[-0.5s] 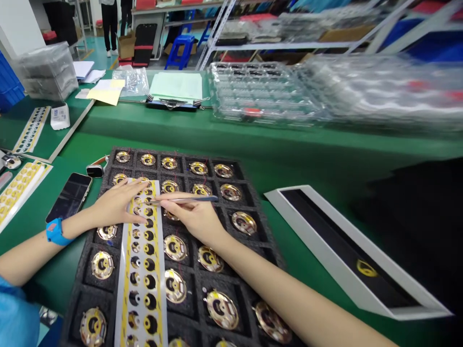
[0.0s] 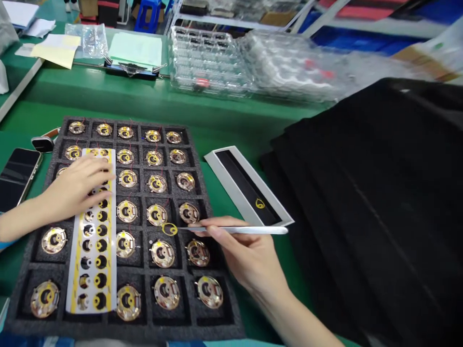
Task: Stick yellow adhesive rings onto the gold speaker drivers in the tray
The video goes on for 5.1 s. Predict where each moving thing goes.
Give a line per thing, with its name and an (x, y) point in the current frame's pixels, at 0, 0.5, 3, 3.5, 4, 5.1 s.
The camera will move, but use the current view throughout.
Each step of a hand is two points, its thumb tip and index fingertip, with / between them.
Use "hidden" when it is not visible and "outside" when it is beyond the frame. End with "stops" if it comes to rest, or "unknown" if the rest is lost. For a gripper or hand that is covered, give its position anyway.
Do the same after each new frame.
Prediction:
metal tweezers: (235, 229) (271, 238) hidden (232, 259) stops
yellow adhesive ring: (169, 229) (193, 226) hidden (169, 253) stops
left hand: (113, 196)/(117, 183) (152, 255)/(151, 252) (160, 285)/(160, 260) (155, 276)/(164, 262) (153, 281)/(163, 263) (154, 275)/(163, 263)
right hand: (205, 224)/(199, 221) (241, 231)/(227, 227) unknown

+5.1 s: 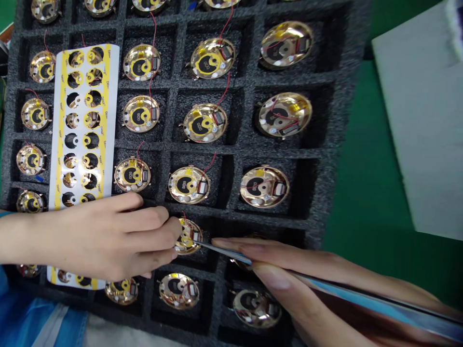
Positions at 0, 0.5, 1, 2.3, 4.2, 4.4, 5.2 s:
metal tweezers: (326, 287) (326, 286) (320, 280) (321, 280) hidden (409, 308) hidden
yellow adhesive ring: (182, 237) (181, 236) (181, 237) (182, 236) (170, 222) stops
left hand: (152, 265)/(171, 248) (157, 287)/(163, 262) (158, 295)/(157, 263) (157, 292)/(162, 259) (143, 293)/(170, 254) (143, 292)/(174, 250) (147, 291)/(167, 245)
right hand: (245, 262)/(228, 258) (243, 259)/(227, 252) (243, 253)/(232, 253) (243, 250)/(227, 247) unknown

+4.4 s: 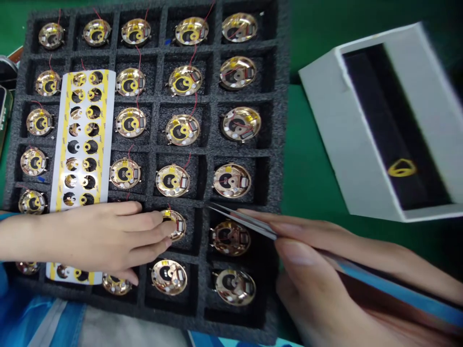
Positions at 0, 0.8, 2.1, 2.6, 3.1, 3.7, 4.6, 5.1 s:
metal tweezers: (326, 258) (392, 274) (326, 197) (324, 195) (304, 183) (108, 72) (122, 12) hidden
yellow adhesive ring: hidden hidden hidden hidden hidden hidden (56, 67) (200, 253)
right hand: (265, 232)/(258, 227) (289, 238)/(295, 243) (264, 183)/(255, 182) (259, 177)/(248, 183) (245, 169)/(239, 168) (73, 88)/(87, 94) (71, 30)/(94, 53) (316, 285)/(304, 277)

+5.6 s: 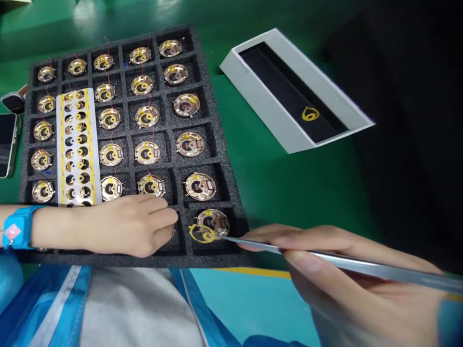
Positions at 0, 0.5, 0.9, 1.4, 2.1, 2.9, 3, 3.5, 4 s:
metal tweezers: (333, 259) (282, 239) (250, 215) (242, 211) (244, 210) (247, 211) (247, 212) (253, 228) hidden
yellow adhesive ring: (203, 232) (167, 233) (165, 232) (167, 232) (165, 232) (164, 232) (165, 232) (161, 228) (161, 228)
left hand: (167, 232)/(156, 232) (172, 217)/(168, 219) (180, 209)/(178, 208) (148, 266)/(161, 246) (146, 279)/(154, 260) (145, 278)/(158, 253) (146, 279)/(159, 253) (147, 281)/(160, 252) (144, 285)/(163, 245)
right hand: (269, 239)/(271, 245) (217, 234)/(213, 239) (201, 224)/(195, 231) (197, 222)/(188, 221) (195, 221)/(187, 223) (196, 220)/(188, 223) (195, 220)/(188, 223) (199, 228)/(188, 225) unknown

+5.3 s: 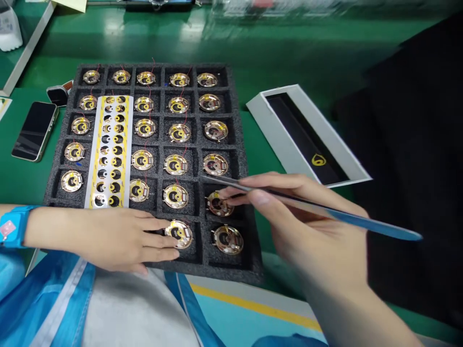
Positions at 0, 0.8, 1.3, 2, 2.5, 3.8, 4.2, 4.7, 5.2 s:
metal tweezers: (311, 206) (278, 183) (232, 142) (251, 91) (254, 90) (249, 94) (248, 94) (253, 91) (336, 70)
sheet of yellow adhesive rings: (110, 162) (108, 164) (78, 152) (78, 153) (78, 154) (144, 175) (145, 162) stops
gold speaker driver: (207, 79) (207, 79) (207, 79) (207, 79) (207, 79) (207, 79) (207, 79) (186, 73) (157, 83)
left hand: (150, 273)/(175, 257) (120, 187)/(137, 172) (74, 193)/(91, 141) (89, 118)/(93, 76) (89, 107)/(91, 85) (153, 105)/(148, 104) (154, 74)/(156, 74) (190, 73)/(184, 72) (161, 90)/(162, 82)
right hand: (242, 191)/(239, 186) (246, 172)/(229, 168) (210, 128)/(197, 133) (236, 79)/(224, 86) (235, 80)/(226, 87) (233, 82)/(222, 91) (234, 84)/(222, 92) (240, 82)/(226, 87) (251, 81)/(250, 70)

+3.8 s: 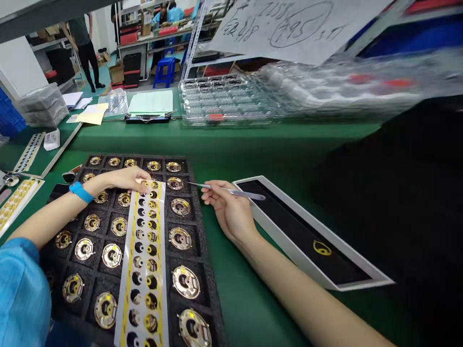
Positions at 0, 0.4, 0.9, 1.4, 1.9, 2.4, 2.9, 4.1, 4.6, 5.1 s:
metal tweezers: (228, 191) (227, 190) (230, 189) (244, 225) (182, 262) (173, 257) (204, 236) (176, 186) (176, 185) (182, 181)
sheet of yellow adhesive rings: (145, 258) (143, 244) stops
gold speaker driver: (173, 167) (173, 167) (177, 166) (149, 193) (139, 215) (142, 220) (142, 220) (134, 189) stops
left hand: (151, 193)/(148, 190) (151, 169)/(153, 168) (180, 165)/(176, 162) (152, 193)/(154, 186) (143, 235)/(153, 207) (144, 240)/(158, 210) (146, 230)/(152, 211) (137, 196)/(137, 183) stops
right hand: (212, 180)/(206, 184) (213, 182)/(206, 184) (217, 182)/(209, 181) (203, 211)/(199, 208) (174, 256)/(153, 247) (179, 263)/(155, 254) (180, 225)/(176, 222) (157, 184)/(161, 188) (159, 185)/(161, 187) (168, 179)/(169, 183)

